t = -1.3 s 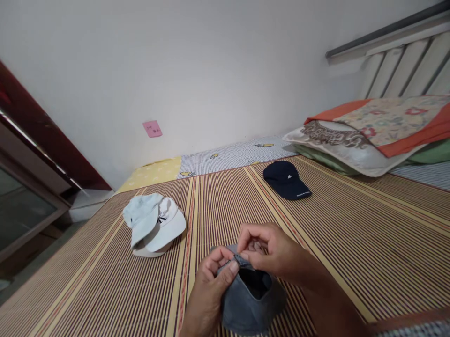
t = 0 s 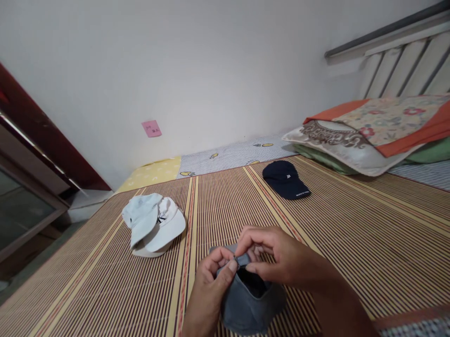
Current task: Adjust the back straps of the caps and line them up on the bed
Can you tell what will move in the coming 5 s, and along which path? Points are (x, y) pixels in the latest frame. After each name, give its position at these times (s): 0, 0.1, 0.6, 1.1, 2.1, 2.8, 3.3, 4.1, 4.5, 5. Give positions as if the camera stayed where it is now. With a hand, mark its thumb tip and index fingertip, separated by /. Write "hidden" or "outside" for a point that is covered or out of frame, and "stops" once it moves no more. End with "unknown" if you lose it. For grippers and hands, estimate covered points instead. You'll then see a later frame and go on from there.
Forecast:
left hand: (236, 260)/(235, 268) (236, 259)/(235, 269) (238, 259)/(236, 270) (237, 260)/(237, 272) (236, 260)/(237, 267) (246, 272)/(236, 269) (246, 265)/(238, 264) (236, 257)/(232, 261) (236, 259)/(228, 268) (231, 258)/(227, 266)
right hand: (247, 269)/(239, 262) (248, 268)/(239, 264) (246, 265)/(240, 266) (247, 262)/(241, 260) (243, 267)/(242, 264) (242, 257)/(243, 264) (248, 267)/(232, 260) stops

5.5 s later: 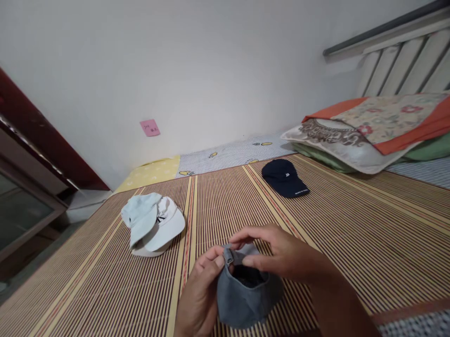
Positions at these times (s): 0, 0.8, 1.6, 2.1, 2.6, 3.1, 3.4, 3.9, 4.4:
right hand: (244, 263)/(230, 246) (244, 240)/(251, 252) (235, 252)/(240, 254) (236, 249)/(241, 253) (237, 248)/(242, 251) (236, 248)/(242, 250) (237, 252)/(241, 252) (234, 268)/(230, 252) (237, 274)/(231, 255)

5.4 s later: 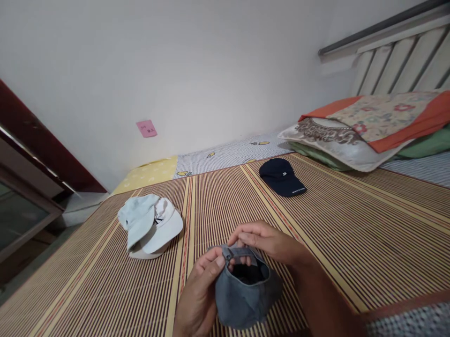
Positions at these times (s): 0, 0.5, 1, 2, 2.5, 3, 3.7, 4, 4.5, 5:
gray baseball cap: (246, 288) (249, 281) (247, 281) (248, 279) (247, 278) (247, 278) (249, 287) (250, 287) (249, 286) (244, 285)
left hand: (227, 255)/(231, 254) (228, 256)/(228, 255) (216, 251)/(218, 249) (218, 248)/(220, 252) (219, 253)/(219, 260) (221, 261)/(216, 267) (223, 254)/(220, 264) (225, 256)/(220, 267) (224, 253)/(225, 260) (216, 254)/(221, 255)
right hand: (236, 236)/(229, 246) (247, 220)/(242, 223) (245, 222)/(240, 227) (241, 226)/(238, 228) (240, 232)/(238, 229) (240, 230)/(238, 227) (230, 268)/(228, 252) (231, 265)/(228, 251) (231, 266)/(228, 251) (236, 249)/(243, 252)

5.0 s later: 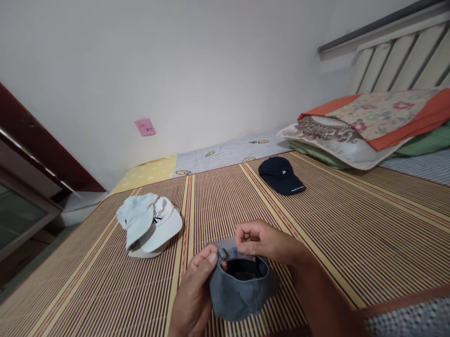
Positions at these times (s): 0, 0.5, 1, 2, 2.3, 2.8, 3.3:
left hand: (215, 252)/(220, 254) (211, 251)/(216, 254) (216, 251)/(221, 259) (220, 255)/(213, 252) (215, 249)/(212, 246) (222, 257)/(218, 248) (229, 259)/(221, 261)
right hand: (235, 247)/(242, 250) (237, 240)/(246, 244) (239, 239)/(247, 244) (228, 262)/(225, 250) (228, 262)/(226, 251) (232, 258)/(229, 249) (232, 261)/(220, 250)

